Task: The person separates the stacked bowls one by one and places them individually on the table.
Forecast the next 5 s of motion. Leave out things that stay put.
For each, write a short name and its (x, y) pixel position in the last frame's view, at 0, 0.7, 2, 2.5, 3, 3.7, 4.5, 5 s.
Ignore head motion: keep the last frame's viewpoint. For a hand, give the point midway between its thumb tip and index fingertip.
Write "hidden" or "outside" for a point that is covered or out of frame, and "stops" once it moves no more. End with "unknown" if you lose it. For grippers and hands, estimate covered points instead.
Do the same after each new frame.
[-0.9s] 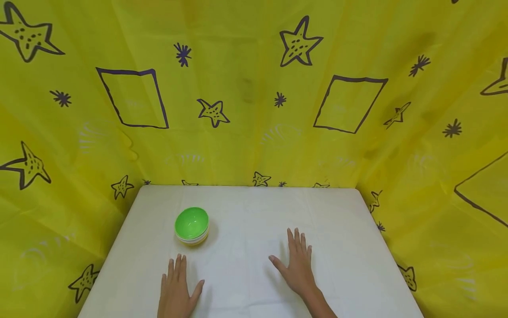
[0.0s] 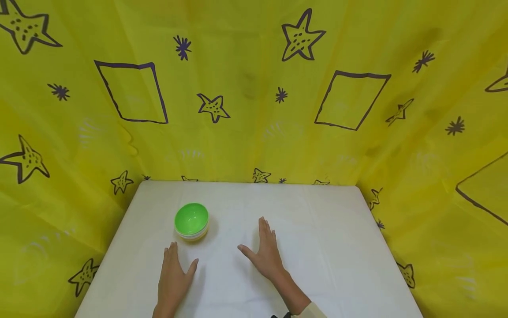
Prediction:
green bowl: (191, 219) (191, 219) (190, 218) (190, 219) (189, 219) (191, 217) (202, 207) (221, 205)
left hand: (187, 253) (184, 241) (190, 231) stops
right hand: (254, 232) (227, 221) (198, 217) (196, 223) (195, 225) (195, 222) (207, 211) (224, 209)

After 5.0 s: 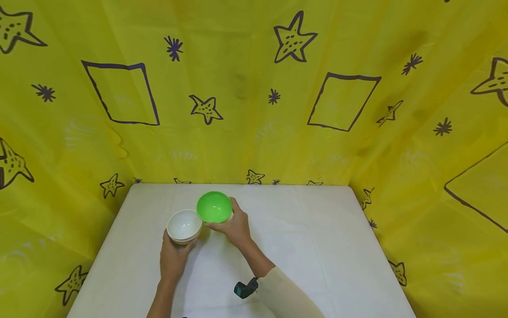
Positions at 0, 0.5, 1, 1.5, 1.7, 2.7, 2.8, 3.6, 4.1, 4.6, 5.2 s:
green bowl: (214, 208) (223, 215) (225, 222) stops
white bowl: (184, 225) (184, 225) (184, 225) (184, 225) (184, 225) (184, 225) (184, 225) (184, 225) (184, 225) (189, 221) (203, 211)
right hand: (218, 212) (227, 219) (228, 226) (228, 227) (229, 227) (218, 215) (212, 215) (191, 226) (191, 228) (195, 222) (210, 213)

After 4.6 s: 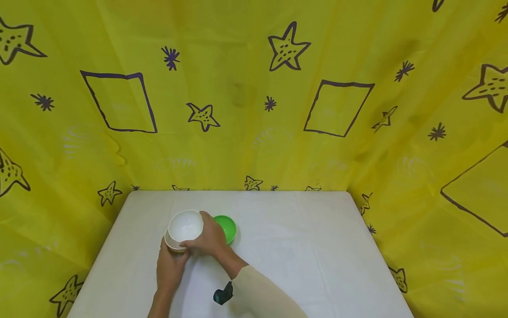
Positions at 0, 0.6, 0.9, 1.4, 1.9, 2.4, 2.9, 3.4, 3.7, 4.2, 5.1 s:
white bowl: (186, 227) (200, 217) (209, 216) (223, 217) (238, 216) (250, 219) (253, 226) stops
right hand: (192, 228) (207, 219) (214, 218) (229, 220) (243, 219) (255, 222) (259, 229) (260, 231) (261, 227) (240, 218) (193, 232)

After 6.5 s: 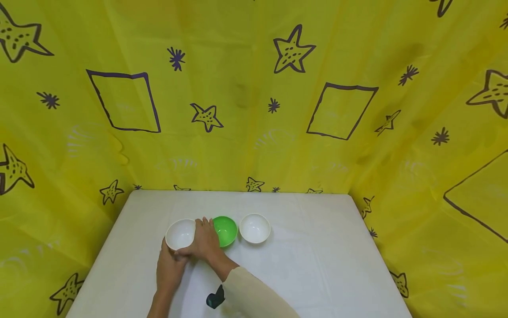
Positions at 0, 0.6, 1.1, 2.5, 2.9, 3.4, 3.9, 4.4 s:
white bowl: (182, 235) (182, 233) (184, 229) (223, 216) (234, 215) (255, 212) (267, 214) (282, 218)
right hand: (190, 237) (190, 236) (191, 231) (229, 218) (242, 217) (261, 215) (273, 218) (286, 221)

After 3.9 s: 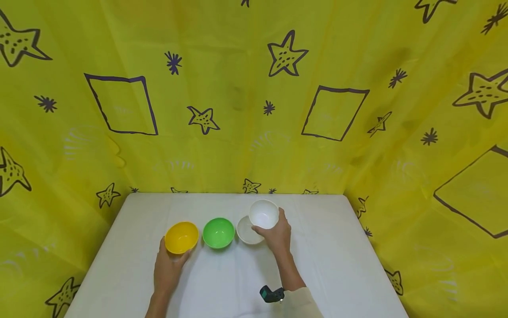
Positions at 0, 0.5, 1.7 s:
white bowl: (264, 215) (278, 218) (281, 227)
right hand: (269, 218) (283, 222) (287, 231)

